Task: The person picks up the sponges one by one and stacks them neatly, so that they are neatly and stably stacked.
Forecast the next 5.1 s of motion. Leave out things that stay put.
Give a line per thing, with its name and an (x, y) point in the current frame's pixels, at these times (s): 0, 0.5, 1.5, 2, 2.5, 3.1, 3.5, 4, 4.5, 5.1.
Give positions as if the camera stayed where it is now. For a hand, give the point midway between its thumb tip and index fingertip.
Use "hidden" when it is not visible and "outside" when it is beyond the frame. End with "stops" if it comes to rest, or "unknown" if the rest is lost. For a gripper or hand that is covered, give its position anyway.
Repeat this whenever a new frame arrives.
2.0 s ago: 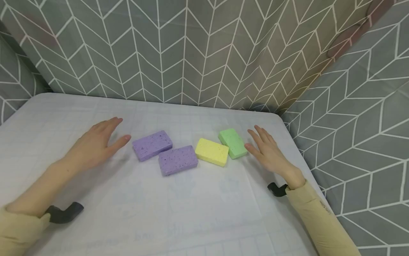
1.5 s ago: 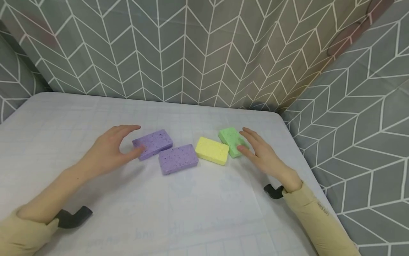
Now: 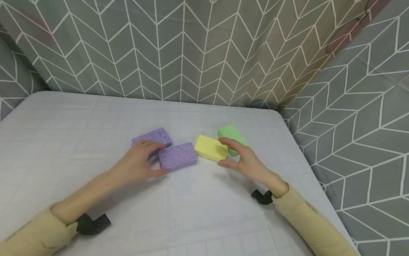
purple sponge: (178, 156) (177, 156) (180, 158) (185, 161) (186, 159) (187, 160) (187, 162) (186, 163) (186, 165) (186, 167)
left hand: (163, 161) (161, 161) (163, 160) (168, 163) (168, 160) (168, 161) (168, 163) (168, 166) (168, 167) (169, 170)
right hand: (218, 152) (211, 155) (202, 159) (199, 162) (201, 161) (201, 163) (201, 164) (199, 165) (198, 167) (197, 169)

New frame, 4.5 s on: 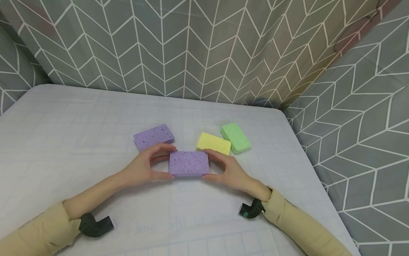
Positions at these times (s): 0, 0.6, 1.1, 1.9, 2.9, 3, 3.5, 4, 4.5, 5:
right hand: (201, 165) (200, 168) (200, 168) (200, 169) (201, 167) (201, 167) (202, 165) (203, 164) (206, 162) (215, 151)

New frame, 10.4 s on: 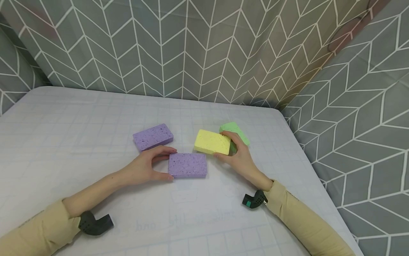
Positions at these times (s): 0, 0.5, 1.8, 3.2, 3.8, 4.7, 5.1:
purple sponge: hidden hidden (187, 166) (188, 176) stops
yellow sponge: (212, 142) (211, 144) (204, 149) (192, 160) (189, 162) stops
right hand: (217, 144) (216, 145) (209, 151) (197, 161) (193, 163) stops

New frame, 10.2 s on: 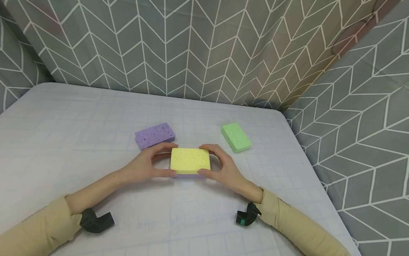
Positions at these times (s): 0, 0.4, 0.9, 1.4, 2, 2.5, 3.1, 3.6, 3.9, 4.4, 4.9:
right hand: (197, 160) (202, 157) (209, 148) (214, 144) (222, 137) (226, 135) (231, 135) (234, 135) (236, 136) stops

